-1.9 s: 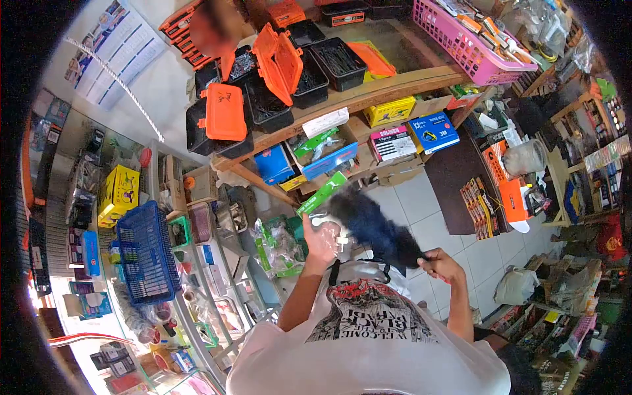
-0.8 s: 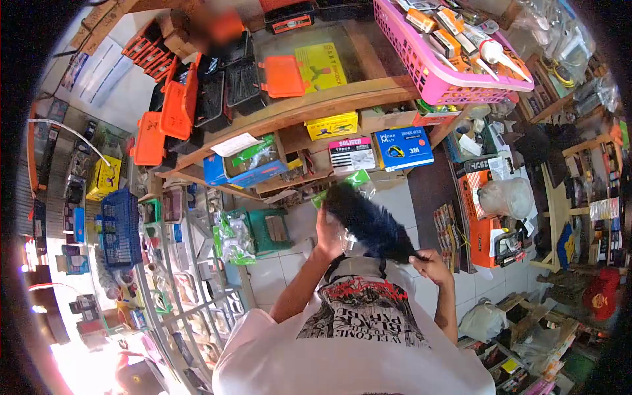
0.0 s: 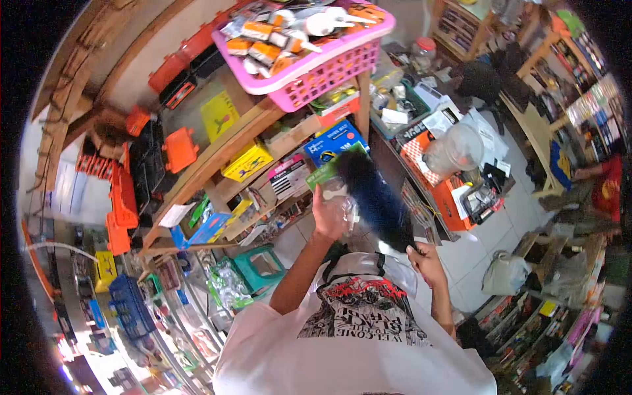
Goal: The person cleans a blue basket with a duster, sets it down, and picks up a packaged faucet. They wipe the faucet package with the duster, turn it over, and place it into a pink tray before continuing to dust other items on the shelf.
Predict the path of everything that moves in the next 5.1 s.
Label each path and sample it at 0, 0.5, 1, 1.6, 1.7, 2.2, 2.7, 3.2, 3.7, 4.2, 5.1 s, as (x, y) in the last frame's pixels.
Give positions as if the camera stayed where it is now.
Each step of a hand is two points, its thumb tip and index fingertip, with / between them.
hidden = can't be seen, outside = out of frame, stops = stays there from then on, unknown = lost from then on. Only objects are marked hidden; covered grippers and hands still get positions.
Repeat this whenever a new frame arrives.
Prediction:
dark blue feather duster: (381, 205) (384, 200) (379, 176) (390, 173) (385, 175) (376, 172) (367, 168) (370, 161) (389, 151) (394, 152) (402, 146)
faucet in clear bag with green header: (341, 190) (351, 172) (338, 166) (356, 144) (355, 135) (340, 136) (341, 131) (351, 133) (343, 141) (351, 126) (361, 115)
left hand: (316, 185)/(345, 179) (331, 164)/(358, 163) (315, 160)/(347, 157) (325, 148)/(352, 140) (322, 146)/(348, 137) (311, 148)/(336, 141) (302, 145)/(326, 137) (305, 142)/(326, 142) (318, 125)/(343, 130) (329, 110)/(352, 117) (343, 100)/(369, 102)
right hand: (407, 251)/(412, 262) (409, 245)/(414, 258) (409, 216)/(415, 225) (427, 201)/(434, 208) (428, 198)/(435, 205) (422, 188)/(427, 194) (416, 185)/(421, 190) (418, 178)/(421, 183) (428, 185)/(430, 191) (427, 193)/(430, 201) (428, 193)/(432, 201)

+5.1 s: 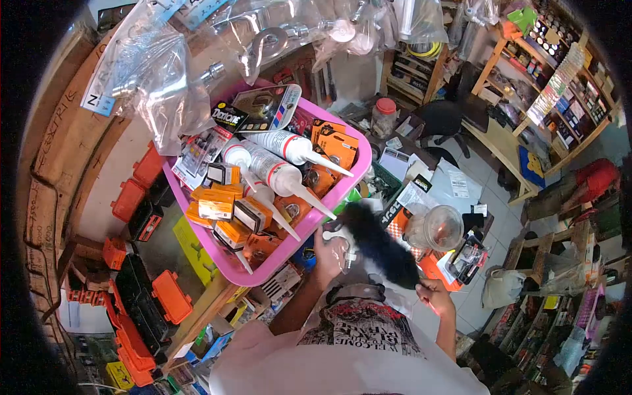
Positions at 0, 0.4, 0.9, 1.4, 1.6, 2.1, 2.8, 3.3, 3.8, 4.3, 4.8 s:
dark blue feather duster: (385, 251) (375, 258) (424, 208) (413, 199) (408, 212) (397, 254) (403, 252) (407, 254) (402, 255) (402, 254) (393, 264)
faucet in clear bag with green header: (342, 239) (355, 215) (386, 242) (390, 235) (380, 237) (396, 214) (372, 238) (373, 240) (369, 236) (372, 242) (368, 265)
left hand: (319, 224)/(347, 223) (323, 223)/(352, 219) (357, 228)/(391, 235) (378, 233)/(402, 235) (373, 223)/(409, 224) (374, 221)/(415, 220) (337, 229)/(378, 229) (339, 229)/(384, 224) (336, 227)/(379, 222) (343, 231)/(386, 229) (347, 246)/(384, 242)
right hand: (416, 290)/(421, 297) (415, 287)/(421, 293) (417, 254)/(421, 261) (420, 255)/(419, 247) (424, 265)/(417, 262) (425, 297)/(419, 298) (431, 292)/(434, 300) (433, 294)/(432, 299) (430, 294)/(434, 305) stops

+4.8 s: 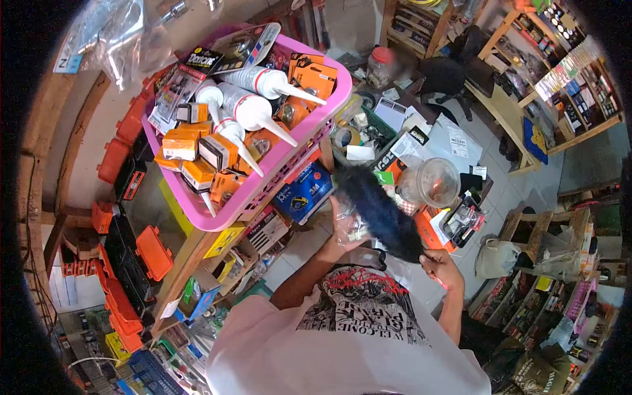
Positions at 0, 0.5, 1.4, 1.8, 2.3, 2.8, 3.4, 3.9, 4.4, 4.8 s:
dark blue feather duster: (382, 216) (382, 220) (394, 226) (385, 230) (372, 237) (368, 243) (368, 230) (364, 225) (361, 221) (366, 209)
faucet in clear bag with green header: (353, 214) (348, 218) (335, 209) (330, 197) (335, 192) (340, 195) (341, 197) (335, 197) (334, 199) (333, 210)
left hand: (330, 193)/(370, 189) (325, 201)/(361, 198) (306, 200)/(352, 188) (300, 196)/(343, 175) (302, 196)/(350, 175) (303, 200)/(354, 179) (315, 199)/(343, 186) (319, 200)/(343, 184) (317, 197)/(348, 182) (319, 198)/(352, 184)
right hand: (421, 258)/(427, 266) (422, 258)/(427, 266) (432, 262)/(440, 268) (426, 266)/(433, 274) (415, 272)/(419, 281) (412, 274)/(417, 282) (410, 271)/(417, 279) (404, 266)/(411, 276) (397, 262)/(404, 273) (397, 254)/(404, 265)

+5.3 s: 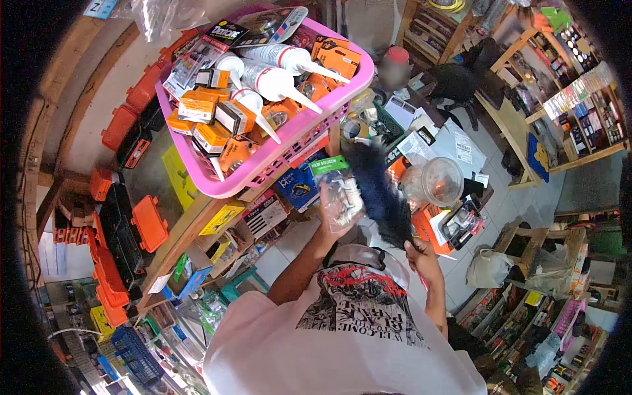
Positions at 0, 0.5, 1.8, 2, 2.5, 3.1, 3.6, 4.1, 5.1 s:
dark blue feather duster: (382, 197) (387, 198) (369, 203) (366, 202) (359, 213) (347, 229) (354, 241) (362, 224) (373, 221)
faucet in clear bag with green header: (339, 194) (342, 191) (336, 194) (335, 195) (338, 197) (326, 202) (327, 202) (336, 210) (334, 234)
left hand: (322, 181)/(350, 174) (325, 178)/(353, 172) (322, 181)/(349, 177) (325, 182)/(353, 172) (326, 191)/(353, 182) (304, 200)/(331, 186) (313, 207)/(333, 194) (330, 208)/(345, 203) (334, 235)/(347, 217)
right hand: (405, 245)/(410, 257) (406, 245)/(410, 257) (397, 249)/(401, 260) (393, 252)/(397, 263) (394, 260)/(399, 267) (391, 258)/(401, 266) (404, 261)/(413, 266) (407, 256)/(419, 263) (416, 250)/(423, 259)

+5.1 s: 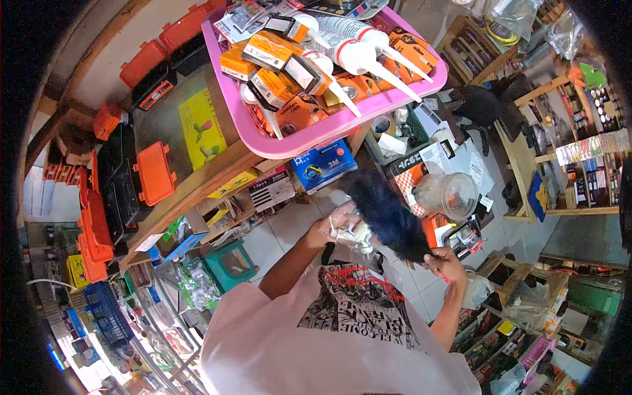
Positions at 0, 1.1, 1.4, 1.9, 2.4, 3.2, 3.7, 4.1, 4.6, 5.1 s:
dark blue feather duster: (391, 218) (394, 208) (383, 214) (368, 218) (368, 212) (386, 179) (380, 172) (387, 170) (364, 216) (362, 217)
faucet in clear bag with green header: (354, 223) (358, 224) (353, 226) (326, 213) (327, 217) (389, 228) (386, 228) (377, 227) (347, 186) (357, 186)
left hand: (354, 225)/(368, 209) (350, 231)/(376, 206) (344, 214)/(361, 221) (311, 202)/(342, 192) (311, 208)/(330, 197) (390, 216)/(381, 196) (382, 230)/(380, 213) (365, 220)/(382, 220) (326, 191)/(347, 185) (324, 195)/(351, 195)
right hand: (426, 255)/(431, 265) (427, 252)/(433, 262) (422, 252)/(429, 261) (408, 252)/(412, 258) (405, 250)/(412, 259) (403, 212)/(399, 232) (403, 218)/(395, 221) (409, 218)/(404, 218) (405, 250)/(403, 252) (403, 252)/(405, 261)

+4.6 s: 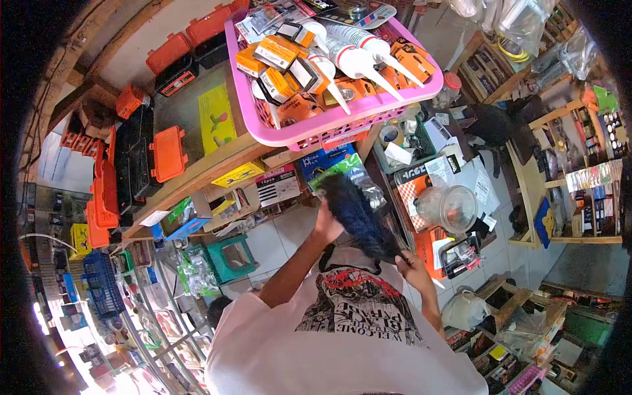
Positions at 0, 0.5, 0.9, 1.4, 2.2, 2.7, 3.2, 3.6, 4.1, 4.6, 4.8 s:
dark blue feather duster: (361, 219) (358, 219) (377, 210) (358, 236) (361, 234) (338, 241) (344, 237) (378, 229) (384, 237) (385, 235) (380, 238)
faucet in clear bag with green header: (348, 188) (356, 188) (338, 204) (329, 202) (331, 197) (331, 200) (327, 194) (340, 203) (352, 194) stops
left hand: (326, 191)/(347, 187) (324, 194)/(350, 196) (318, 203)/(340, 202) (311, 210)/(329, 201) (306, 202)/(331, 192) (307, 197)/(325, 195) (303, 192)/(322, 193) (318, 190)/(337, 192) (332, 185)/(351, 189) stops
right hand: (398, 256)/(396, 259) (395, 258)/(397, 267) (391, 258)/(393, 267) (398, 270)/(405, 279) (387, 275)/(392, 285) (377, 273)/(382, 281) (379, 276)/(387, 285) (394, 277)/(399, 287) (393, 287)/(396, 298) (400, 282)/(403, 292) (403, 281)/(408, 291)

